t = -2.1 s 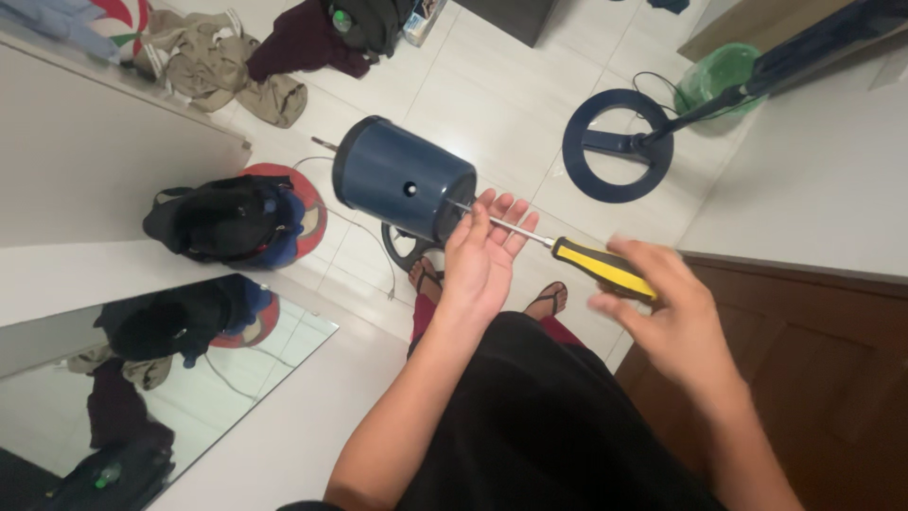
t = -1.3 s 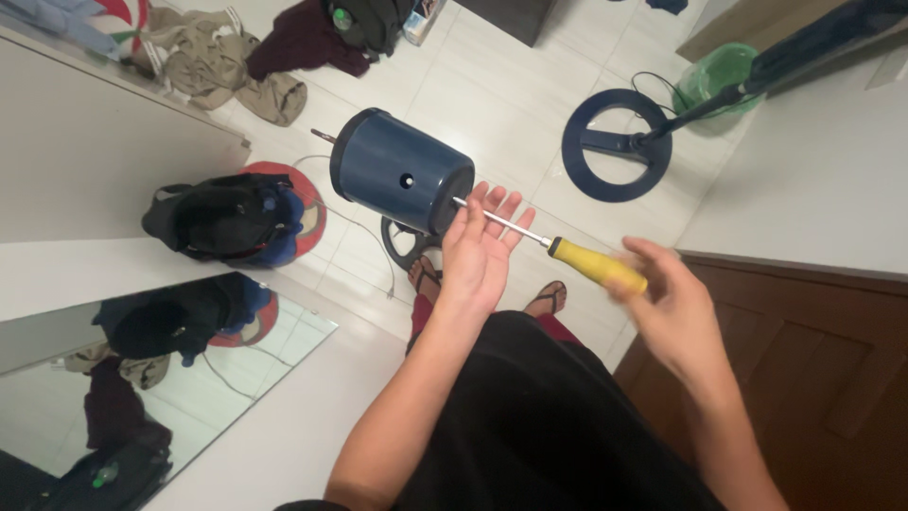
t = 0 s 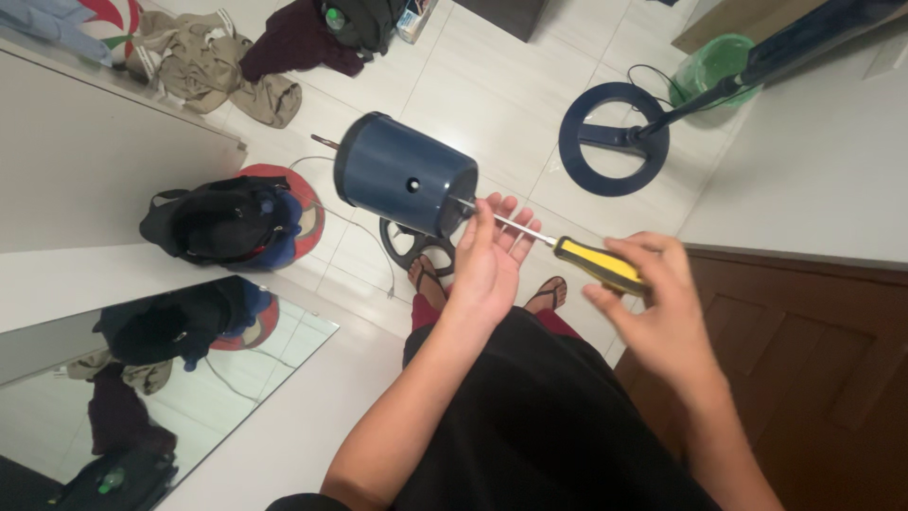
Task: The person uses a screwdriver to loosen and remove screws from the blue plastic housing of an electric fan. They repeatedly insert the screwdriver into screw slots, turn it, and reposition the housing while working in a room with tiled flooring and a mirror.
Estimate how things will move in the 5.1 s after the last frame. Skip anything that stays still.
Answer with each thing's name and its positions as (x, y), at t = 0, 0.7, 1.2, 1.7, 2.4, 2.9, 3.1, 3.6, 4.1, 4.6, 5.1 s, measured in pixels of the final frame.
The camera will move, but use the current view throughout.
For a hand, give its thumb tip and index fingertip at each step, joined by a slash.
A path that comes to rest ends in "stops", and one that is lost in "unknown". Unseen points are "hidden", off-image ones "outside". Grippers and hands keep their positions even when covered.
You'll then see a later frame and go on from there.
yellow and black screwdriver: (567, 248) (570, 256) (566, 257) (575, 264) (638, 341) hidden hidden hidden hidden (657, 414) (625, 377)
blue plastic motor housing: (410, 176) (410, 176) (410, 176) (420, 169) (509, 286) (651, 455) (654, 486) outside (653, 495) (551, 333) (501, 261)
left hand: (480, 204)/(502, 200) (492, 210)/(507, 202) (493, 244)/(497, 227) (438, 209)/(445, 193) (560, 351)/(504, 285) (627, 469)/(563, 358) outside/(553, 385) outside/(561, 417) outside/(563, 408) (593, 418)/(528, 332) (529, 318)/(500, 285)
right hand: (589, 293)/(604, 248) (599, 293)/(604, 264) (593, 292)/(600, 260) (601, 303)/(602, 269) (650, 373)/(644, 337) (673, 428)/(667, 398) (672, 458)/(663, 427) (675, 461)/(663, 432) (680, 421)/(665, 397) (667, 401)/(639, 403) (652, 374)/(627, 379)

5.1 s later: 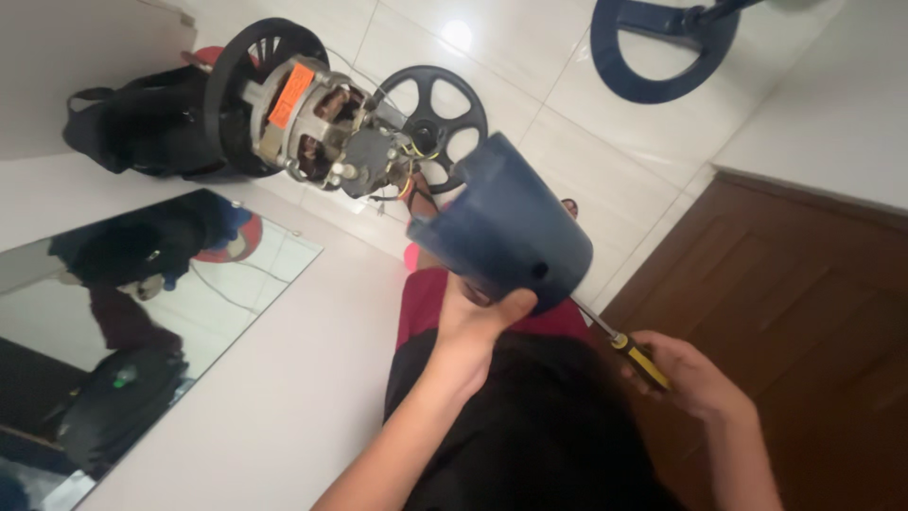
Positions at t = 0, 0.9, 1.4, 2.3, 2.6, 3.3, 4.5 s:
yellow and black screwdriver: (623, 343) (631, 306) (650, 301) (615, 300) (616, 298) (596, 303) (588, 263)
blue plastic motor housing: (505, 227) (456, 176) (448, 166) (411, 155) (409, 156) (401, 150) (386, 131)
left hand: (532, 297)/(499, 244) (476, 232)/(471, 197) (454, 223)/(467, 200) (412, 221)/(424, 193) (408, 226)/(424, 191) (387, 219)/(420, 192) (447, 223)/(250, 144)
right hand: (654, 346)/(624, 344) (662, 337)/(641, 299) (683, 335)/(664, 294) (646, 336)/(625, 291) (646, 335)/(627, 291) (625, 345)/(607, 295) (605, 306)/(601, 254)

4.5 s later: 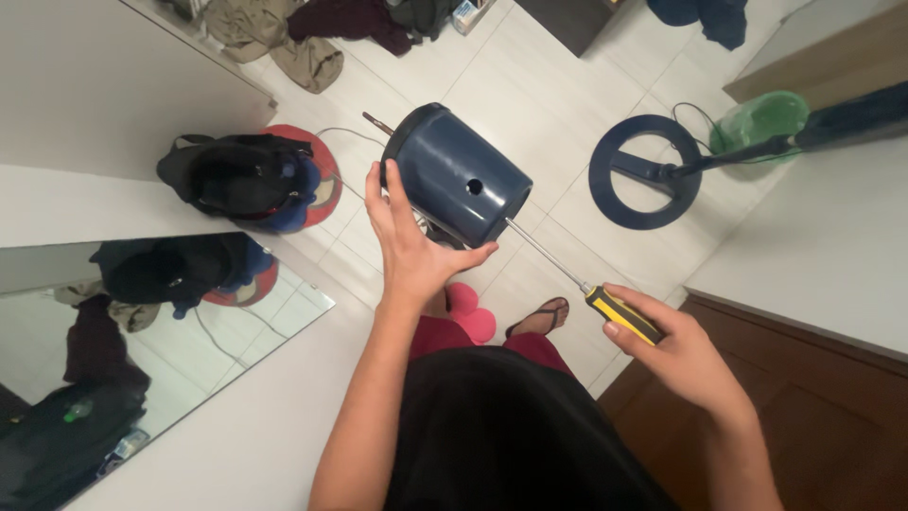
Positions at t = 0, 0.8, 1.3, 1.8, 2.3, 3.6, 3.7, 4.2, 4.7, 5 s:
yellow and black screwdriver: (596, 297) (595, 292) (600, 293) (578, 293) (678, 295) (612, 207) (603, 207) (609, 209) (552, 254) (576, 215)
blue plastic motor housing: (461, 177) (451, 171) (451, 171) (451, 171) (445, 146) (532, 177) (526, 180) (528, 187) (506, 196) (512, 183)
black stand fan with motor: (430, 230) (430, 230) (430, 230) (430, 230) (430, 230) (476, 213) (475, 214) (469, 213) (445, 208) (456, 223)
left hand: (494, 247)/(384, 161) (481, 274)/(364, 187) (402, 228)/(442, 231) (445, 218)/(486, 214) (452, 208)/(480, 214) (475, 138)/(499, 144) (473, 143)/(498, 138) (476, 143)/(507, 141) (472, 125)/(499, 143) (446, 129)/(476, 142)
right hand: (608, 329)/(606, 293) (605, 320)/(605, 287) (606, 330)/(610, 287) (594, 321)/(592, 286) (659, 335)/(653, 316) (545, 255)/(602, 199) (536, 258)/(591, 193) (530, 268)/(591, 213) (467, 258)/(566, 230) (501, 252)/(585, 196)

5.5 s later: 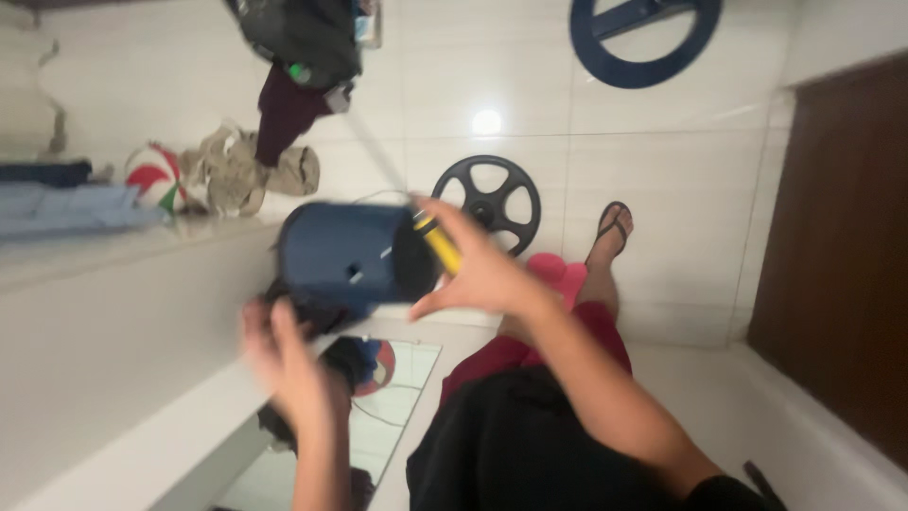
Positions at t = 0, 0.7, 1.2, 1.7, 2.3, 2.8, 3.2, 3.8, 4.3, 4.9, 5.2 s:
yellow and black screwdriver: (423, 221) (527, 232) (548, 276) (545, 274) (557, 228) (554, 252) (576, 213) (566, 227) (552, 240) (549, 238) (552, 223)
blue plastic motor housing: (357, 253) (348, 252) (332, 256) (334, 260) (335, 258) (337, 260) (352, 252) (349, 252) (344, 256) (333, 259) (335, 257)
black stand fan with motor: (471, 210) (447, 241) (451, 237) (449, 238) (450, 235) (451, 233) (460, 230) (454, 232) stops
left hand: (287, 300)/(265, 287) (385, 279)/(285, 226) (370, 285)/(275, 229) (371, 285)/(277, 230) (380, 283)/(278, 230) (380, 285)/(278, 234) (386, 286)/(334, 225) (423, 276)/(347, 248) (433, 273)/(292, 281) (425, 269)/(295, 284) (426, 267)/(295, 282)
right hand: (408, 316)/(413, 194) (534, 283)/(526, 213) (582, 308)/(570, 270) (581, 308)/(563, 268) (612, 281)/(584, 246) (630, 315)/(611, 272) (612, 268)/(613, 228) (612, 291)/(616, 246) (628, 293)/(607, 252) (607, 281)/(596, 238) (607, 294)/(597, 234)

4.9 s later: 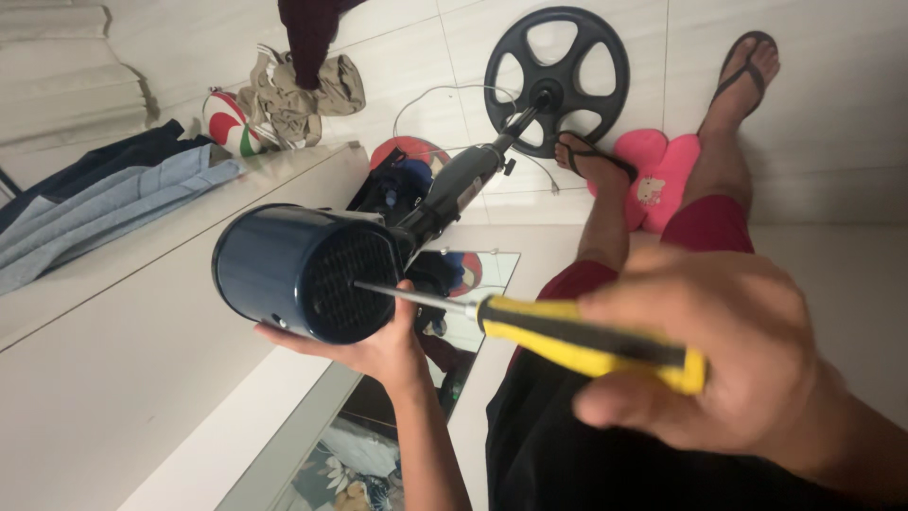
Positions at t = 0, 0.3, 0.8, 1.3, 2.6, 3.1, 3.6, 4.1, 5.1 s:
yellow and black screwdriver: (505, 317) (500, 304) (511, 291) (499, 280) (451, 297) (451, 312) (463, 338) (480, 311) (475, 308)
blue plastic motor housing: (309, 273) (311, 271) (308, 280) (298, 272) (304, 294) (306, 298) (313, 291) (310, 290) (314, 281)
black stand fan with motor: (461, 182) (463, 187) (436, 210) (352, 253) (356, 252) (355, 256) (363, 245) (360, 259) (361, 266)
left hand: (406, 279)/(259, 328) (405, 280)/(261, 323) (409, 284)/(263, 328) (408, 276)/(256, 319) (331, 273)/(317, 222) (334, 268)/(304, 210) (335, 260)/(290, 190) (334, 249)/(294, 185) (243, 210)/(244, 169)
right hand: (585, 419)/(596, 295) (580, 448)/(580, 321) (606, 285)/(611, 245) (552, 341)/(560, 254) (509, 346)/(478, 279) (509, 366)/(481, 291) (498, 413)/(499, 321) (506, 364)/(522, 313) (485, 356)/(484, 296)

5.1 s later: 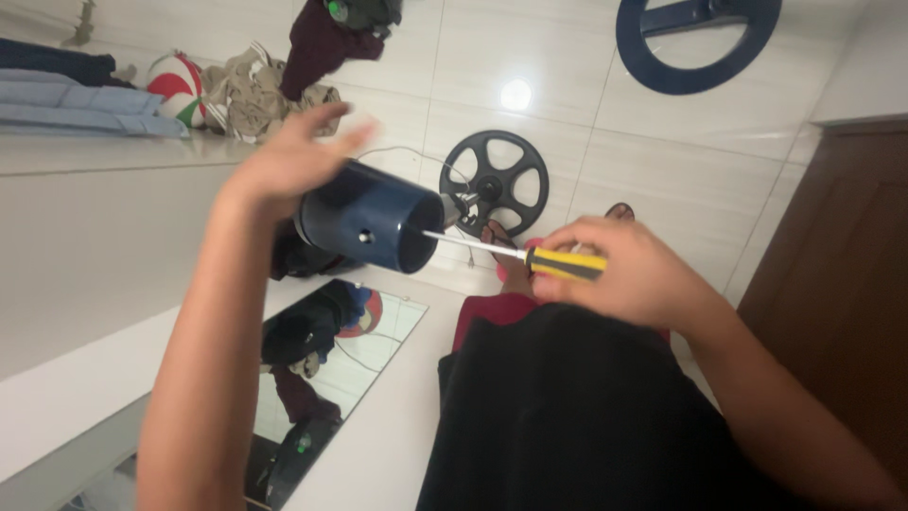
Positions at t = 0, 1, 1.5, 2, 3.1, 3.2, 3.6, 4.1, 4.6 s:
blue plastic motor housing: (373, 217) (371, 208) (370, 208) (377, 200) (373, 198) (372, 193) (376, 197) stops
black stand fan with motor: (457, 207) (432, 170) (441, 186) (453, 191) (443, 199) (443, 197) (450, 205) stops
left hand: (374, 132)/(349, 107) (415, 242)/(273, 185) (411, 241)/(276, 175) (404, 236)/(276, 182) (421, 246)/(288, 187) stops
right hand: (540, 292)/(539, 257) (548, 282)/(543, 248) (548, 253)/(551, 273) (562, 285)/(552, 253) (567, 272)/(563, 247) (565, 267)/(557, 253) (576, 234)/(555, 257) (566, 258)/(553, 252) (576, 237)/(565, 262)

